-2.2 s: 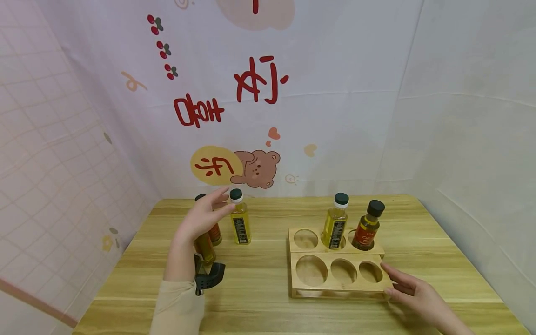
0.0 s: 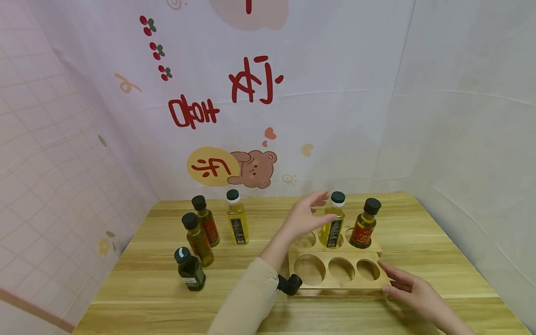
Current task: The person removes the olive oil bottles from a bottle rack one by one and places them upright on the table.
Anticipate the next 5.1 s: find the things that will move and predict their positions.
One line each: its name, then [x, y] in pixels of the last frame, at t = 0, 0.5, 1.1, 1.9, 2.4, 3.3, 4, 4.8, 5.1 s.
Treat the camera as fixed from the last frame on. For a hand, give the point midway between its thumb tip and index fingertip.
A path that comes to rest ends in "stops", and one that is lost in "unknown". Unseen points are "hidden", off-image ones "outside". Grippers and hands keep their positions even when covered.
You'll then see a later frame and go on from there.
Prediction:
yellow oil bottle with black label: [332, 221] [333, 222] [333, 222] [330, 217] [324, 218] [283, 220] [257, 231] [237, 238] [236, 237]
left hand: [335, 203] [340, 200] [341, 199] [336, 194] [328, 193] [283, 196] [252, 208] [233, 215] [233, 215]

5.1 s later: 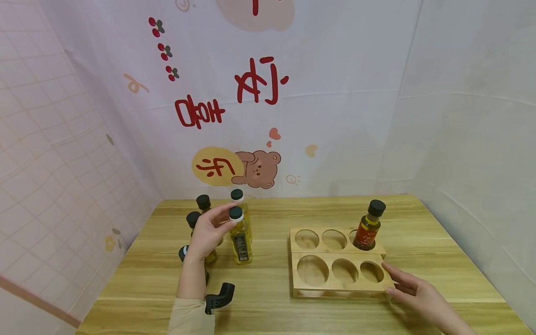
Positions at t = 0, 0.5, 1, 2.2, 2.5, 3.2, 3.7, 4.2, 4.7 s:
left hand: [237, 214] [235, 214] [230, 207] [307, 219] [327, 229] [361, 230] [372, 216] [379, 210] [382, 208]

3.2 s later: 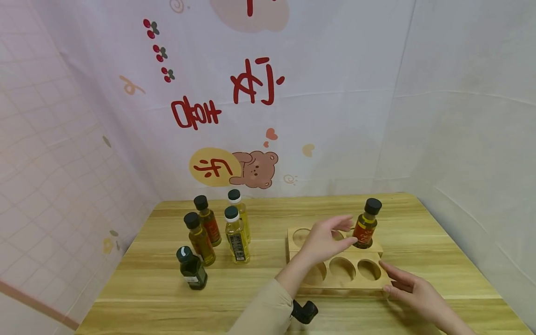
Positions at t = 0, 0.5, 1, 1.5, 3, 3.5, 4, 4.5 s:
oil bottle with red label: [366, 224] [366, 224] [366, 224] [365, 224] [346, 226] [313, 225] [280, 232] [253, 249]
left hand: [357, 228] [369, 215] [375, 208] [378, 207] [356, 201] [319, 202] [283, 212] [254, 227]

